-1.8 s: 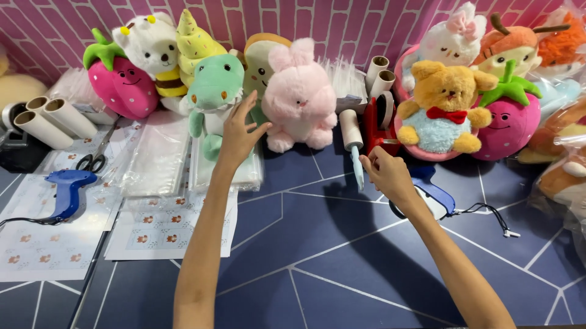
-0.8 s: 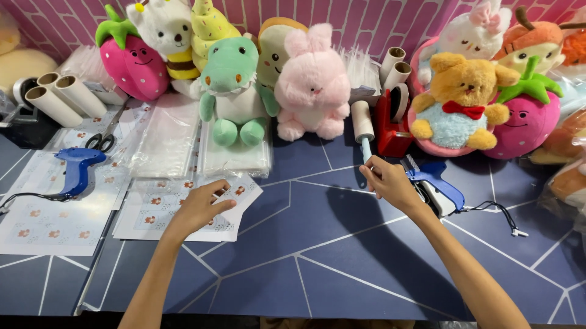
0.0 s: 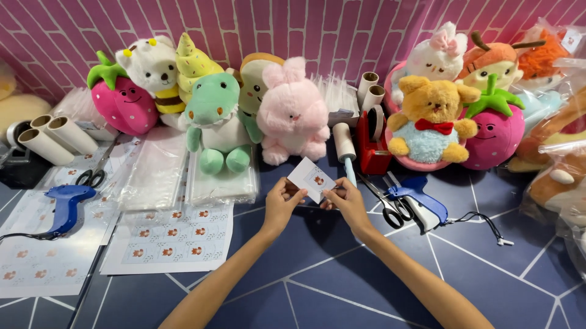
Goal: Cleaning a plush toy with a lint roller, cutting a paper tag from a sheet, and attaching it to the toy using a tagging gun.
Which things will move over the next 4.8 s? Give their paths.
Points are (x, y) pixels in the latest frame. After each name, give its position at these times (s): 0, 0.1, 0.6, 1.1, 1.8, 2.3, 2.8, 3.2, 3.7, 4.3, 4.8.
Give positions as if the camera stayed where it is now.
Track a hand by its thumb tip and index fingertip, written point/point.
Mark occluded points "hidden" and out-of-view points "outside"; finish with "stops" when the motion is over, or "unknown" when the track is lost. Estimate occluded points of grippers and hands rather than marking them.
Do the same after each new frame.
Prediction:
small paper tag with bear print: (311, 179) (310, 182) (309, 180) (303, 177) (305, 178) (297, 175) (273, 162) (285, 162) (294, 165) stops
black-handled scissors: (386, 203) (386, 203) (386, 203) (386, 203) (380, 203) (352, 202) (319, 217) (317, 214) (309, 205) (305, 200) (305, 198)
left hand: (307, 190)/(300, 185) (301, 189)/(296, 188) (305, 189)/(299, 189) (301, 187)/(296, 187) (300, 188)/(296, 188) (296, 186)/(290, 183) (273, 174)/(268, 173) (282, 175)/(279, 172) (287, 177)/(282, 178) (289, 176)/(284, 180) (292, 175)/(287, 181)
right hand: (324, 192)/(327, 187) (320, 197)/(323, 193) (314, 197)/(314, 198) (398, 203)/(400, 205) (392, 219)/(398, 224) (356, 221)/(355, 224) (318, 238)/(325, 225) (319, 240)/(324, 226) (314, 227)/(317, 220) (312, 227)/(314, 218) (313, 227)/(313, 217)

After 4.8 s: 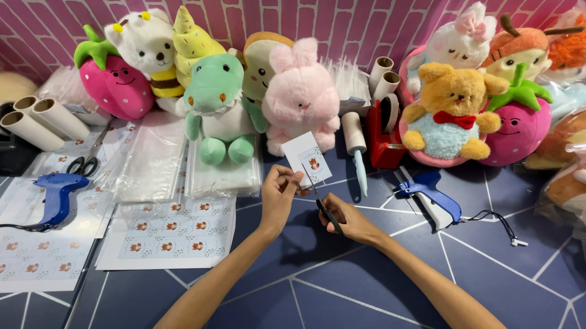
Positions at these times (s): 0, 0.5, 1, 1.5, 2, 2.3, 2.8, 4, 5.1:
left hand: (301, 171)/(296, 177) (305, 174)/(298, 178) (310, 177)/(301, 181) (314, 179)/(303, 184) (303, 170)/(294, 175) (310, 175)/(300, 179) (307, 173)/(300, 180) (314, 179)/(308, 185) (314, 181)/(309, 184)
right hand: (322, 227)/(320, 214) (325, 225)/(321, 213) (335, 225)/(325, 214) (339, 223)/(324, 213) (339, 219)/(322, 211) (339, 220)/(323, 212) (337, 222)/(323, 213) stops

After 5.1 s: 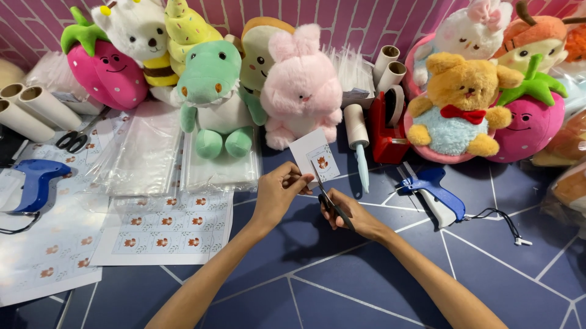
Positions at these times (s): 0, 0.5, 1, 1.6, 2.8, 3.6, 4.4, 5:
right hand: (337, 223)/(324, 209) (335, 224)/(324, 209) (333, 223)/(324, 210) (330, 222)/(325, 209) (325, 219)/(327, 211) stops

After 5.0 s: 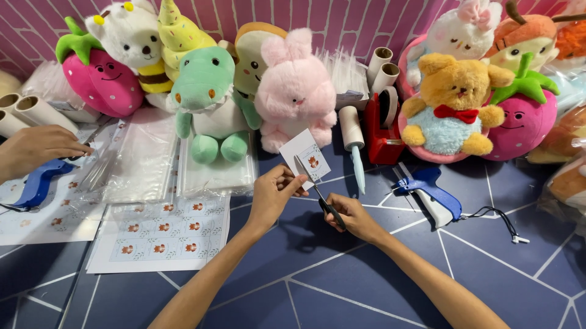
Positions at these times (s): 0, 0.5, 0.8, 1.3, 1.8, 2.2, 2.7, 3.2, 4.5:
left hand: (310, 177)/(302, 181) (297, 167)/(302, 180) (296, 158)/(296, 173) (303, 158)/(302, 175) stops

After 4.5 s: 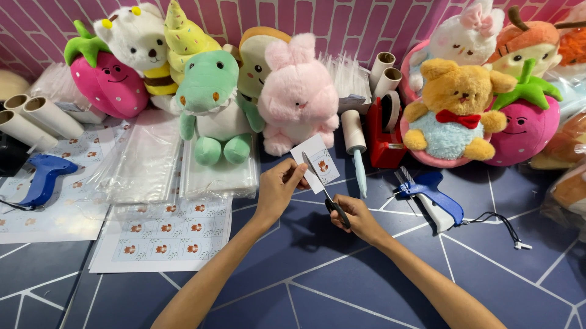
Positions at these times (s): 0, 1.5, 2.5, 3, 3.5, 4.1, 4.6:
small paper tag with bear print: (315, 163) (321, 170) (321, 168) (277, 138) (305, 167) (332, 194) (333, 190)
black-handled scissors: (329, 196) (330, 196) (330, 194) (339, 184) (360, 178) (351, 183) (354, 181)
left hand: (307, 164)/(305, 181) (315, 170)/(312, 188) (313, 168)/(312, 184) (269, 144)/(274, 158) (293, 165)/(289, 175) (318, 188)/(311, 191) (323, 193)/(321, 191)
right hand: (326, 213)/(335, 217) (326, 212)/(336, 217) (326, 208)/(335, 215) (337, 196)/(336, 207) (347, 187)/(346, 180) (331, 198)/(337, 199) (334, 194)/(339, 197)

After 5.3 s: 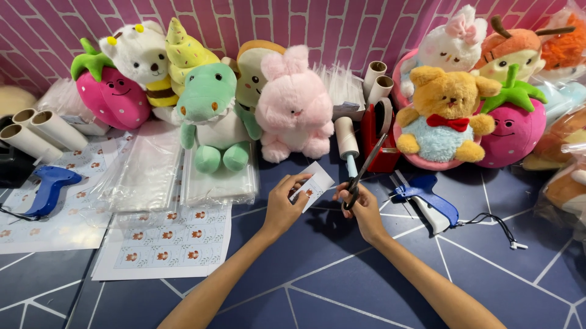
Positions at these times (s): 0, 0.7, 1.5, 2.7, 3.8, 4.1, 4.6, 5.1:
small paper tag with bear print: (311, 186) (319, 200) (322, 199) (291, 166) (286, 163) (290, 164) (276, 152) (280, 152)
black-handled scissors: (357, 181) (350, 184) (349, 185) (340, 186) (336, 190) (332, 193) (323, 198) (320, 204)
left hand: (305, 191)/(311, 177) (312, 206)/(325, 196) (324, 207)/(326, 198) (293, 171)/(291, 167) (286, 168)/(283, 162) (291, 172)/(285, 161) (279, 161)/(262, 145) (283, 162)/(264, 154)
right hand: (339, 190)/(338, 188) (332, 198)/(336, 197) (330, 198)/(336, 201) (328, 204)/(330, 205) (326, 205)/(329, 211) (326, 207)/(330, 215) (317, 216)/(330, 223) (315, 219)/(329, 225)

